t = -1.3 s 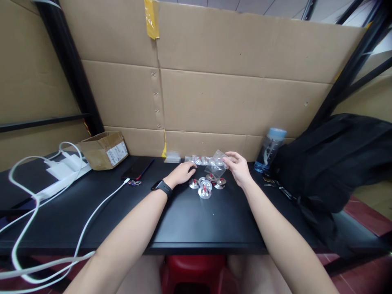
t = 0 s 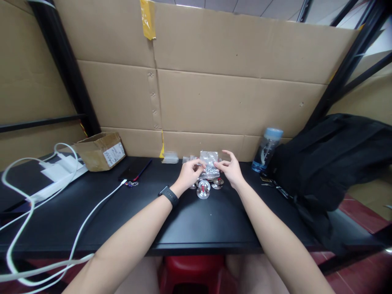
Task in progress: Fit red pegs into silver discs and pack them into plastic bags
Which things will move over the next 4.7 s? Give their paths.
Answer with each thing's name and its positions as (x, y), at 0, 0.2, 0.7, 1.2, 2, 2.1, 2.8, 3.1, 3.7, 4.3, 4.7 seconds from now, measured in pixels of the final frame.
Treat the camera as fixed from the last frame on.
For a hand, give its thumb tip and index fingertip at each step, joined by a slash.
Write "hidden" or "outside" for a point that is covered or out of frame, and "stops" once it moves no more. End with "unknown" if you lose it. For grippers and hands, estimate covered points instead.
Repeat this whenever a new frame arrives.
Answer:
clear plastic bag: (209, 163) (209, 165) (208, 166) (209, 162) (202, 162) (200, 161) (172, 156) (172, 156) hidden hidden hidden
silver disc with red peg: (210, 171) (211, 172) (209, 169) (213, 164) (211, 164) (215, 163) hidden hidden hidden hidden hidden
clear plastic bag: hidden hidden hidden hidden hidden hidden (216, 162) (225, 164) (227, 162) (206, 167) (207, 167)
silver disc with red peg: hidden hidden hidden hidden hidden hidden (216, 163) (227, 165) (230, 163) (206, 170) (208, 170)
left hand: (205, 167)/(206, 169) (207, 170)/(211, 167) (206, 172)/(209, 156) (211, 177)/(214, 169) (202, 172)/(205, 173) (199, 169)/(202, 171) (176, 165)/(177, 162) (175, 165)/(175, 159) (177, 162)/(179, 156) (206, 177)/(207, 162) (206, 172)/(207, 171)
right hand: (215, 163)/(222, 152) (214, 163)/(221, 151) (212, 171)/(210, 162) (212, 170)/(213, 155) (210, 166)/(210, 156) (212, 165)/(212, 156) (218, 170)/(217, 166) (227, 167)/(228, 162) (228, 163)/(229, 162) (210, 164)/(212, 166) (211, 162)/(210, 165)

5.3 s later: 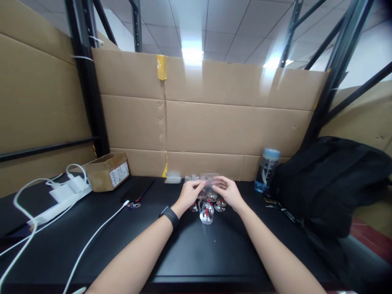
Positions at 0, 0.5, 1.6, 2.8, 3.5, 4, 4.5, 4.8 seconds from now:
clear plastic bag: (209, 183) (206, 185) (174, 176) hidden hidden hidden hidden hidden
clear plastic bag: hidden hidden (213, 182) (223, 184) (207, 189) (207, 191) (208, 190) (207, 186)
silver disc with red peg: hidden hidden (213, 183) (225, 184) (208, 192) stops
left hand: (205, 183)/(207, 184) (202, 183)/(196, 174) (177, 185)/(178, 185) (181, 184)/(182, 182) (208, 189)/(209, 182) (205, 199)/(207, 185) (207, 192)/(208, 194) (206, 187)/(207, 188)
right hand: (211, 188)/(212, 180) (210, 190)/(210, 188) (220, 189)/(216, 188) (227, 183)/(223, 182) (211, 187)/(204, 189) (210, 187)/(209, 186) (211, 185)/(209, 183) (212, 188)/(213, 179)

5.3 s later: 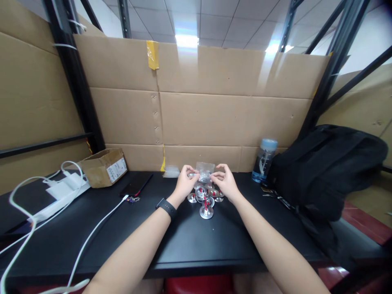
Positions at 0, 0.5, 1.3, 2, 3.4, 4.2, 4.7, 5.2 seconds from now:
clear plastic bag: (205, 172) (207, 174) (204, 175) (173, 171) hidden hidden hidden hidden
silver disc with red peg: (205, 178) (207, 178) (208, 178) (210, 187) hidden hidden hidden hidden
left hand: (200, 175)/(193, 171) (202, 179)/(204, 169) (202, 183)/(207, 183) (176, 177)/(175, 173) (232, 226)/(229, 228) (232, 227)/(223, 228) (234, 230)/(229, 232) (234, 239)/(234, 239)
right hand: (211, 177)/(214, 169) (209, 181)/(208, 172) (208, 183)/(208, 169) (211, 183)/(209, 174) (207, 177)/(198, 190) (207, 171)/(202, 184) (202, 181)/(195, 195) (204, 175)/(199, 189)

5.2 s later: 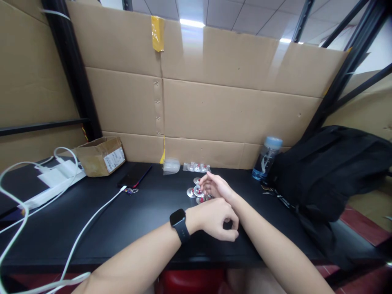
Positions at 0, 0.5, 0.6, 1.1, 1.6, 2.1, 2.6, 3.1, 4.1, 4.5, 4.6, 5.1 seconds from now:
clear plastic bag: (206, 167) (206, 167) (206, 167) (206, 167) (206, 167) (206, 169) (216, 171) (230, 171) (207, 169) (208, 166) (204, 166) (173, 166)
silver disc with red peg: hidden hidden hidden (206, 168) (206, 168) (206, 169) (218, 172) (232, 172) (208, 174) (210, 173) (209, 172) (207, 180)
left hand: (235, 236)/(236, 235) (217, 185)/(214, 192) (205, 169)/(205, 177) (218, 182)/(221, 193) (216, 183)/(215, 188) (191, 171)/(193, 176) (196, 173)/(196, 178) (199, 174)/(199, 177) (203, 172)/(204, 174) (206, 184)/(212, 173) (206, 182)/(212, 175) (171, 171)/(174, 168)
right hand: (207, 170)/(200, 184) (210, 170)/(213, 177) (212, 169)/(217, 181) (194, 216)/(202, 224) (201, 213)/(205, 219) (204, 177)/(201, 176) (218, 173)/(218, 173) (230, 170)/(227, 169) (211, 168)/(209, 163) (210, 172)/(213, 166) (208, 173)/(211, 167) (204, 178)/(202, 179)

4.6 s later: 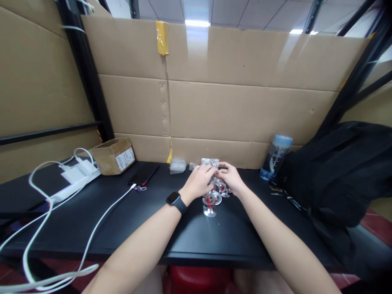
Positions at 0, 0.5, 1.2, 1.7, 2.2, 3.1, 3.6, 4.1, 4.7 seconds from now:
clear plastic bag: (209, 166) (179, 165) (179, 161) hidden hidden hidden hidden hidden hidden
silver disc with red peg: (214, 171) (212, 179) hidden hidden hidden hidden hidden hidden hidden
clear plastic bag: hidden (204, 168) (222, 170) (227, 165) (213, 173) (216, 164) (202, 163) (180, 164) (180, 162)
silver disc with red peg: hidden (204, 169) (223, 171) (230, 166) (214, 175) (215, 172) (222, 181) hidden hidden
left hand: (211, 181)/(217, 174) (178, 170)/(180, 167) (181, 173)/(181, 167) (196, 170)/(197, 168) (210, 181)/(211, 170) (210, 181)/(214, 168) (200, 165)/(202, 166) (175, 169)/(177, 168) (182, 168)/(181, 169)
right hand: (213, 173)/(216, 166) (209, 177)/(207, 178) (224, 172)/(224, 173) (230, 165)/(228, 165) (214, 167)/(210, 167) (217, 167)/(222, 162) (226, 159)/(222, 166) (223, 165)/(220, 172) (205, 165)/(205, 172)

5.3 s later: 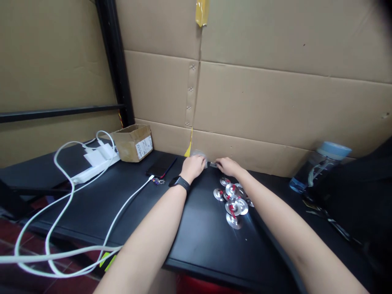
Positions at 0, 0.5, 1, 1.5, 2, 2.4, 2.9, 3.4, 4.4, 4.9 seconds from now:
clear plastic bag: (212, 164) (241, 168) (244, 178) (243, 179) (243, 179) (244, 179) (248, 181) (257, 176) (201, 158) (201, 157)
silver disc with red peg: (213, 164) (245, 167) (244, 178) (242, 179) (242, 178) (242, 178) (245, 183) (250, 186) (240, 189) (240, 189)
left hand: (206, 161)/(204, 163) (216, 162)/(214, 171) (225, 167)/(232, 164) (223, 168)/(231, 163) (228, 170)/(229, 180) (225, 171)/(226, 183) (236, 180)/(235, 183) (237, 181)/(238, 184) (195, 165)/(199, 165) (200, 167)/(202, 162)
right hand: (218, 166)/(214, 165) (246, 166)/(240, 163) (249, 177)/(242, 173) (248, 178)/(242, 175) (248, 178)/(242, 175) (249, 178)/(244, 174) (252, 174)/(250, 173) (265, 165)/(263, 164) (271, 169)/(267, 181) (270, 174)/(261, 164)

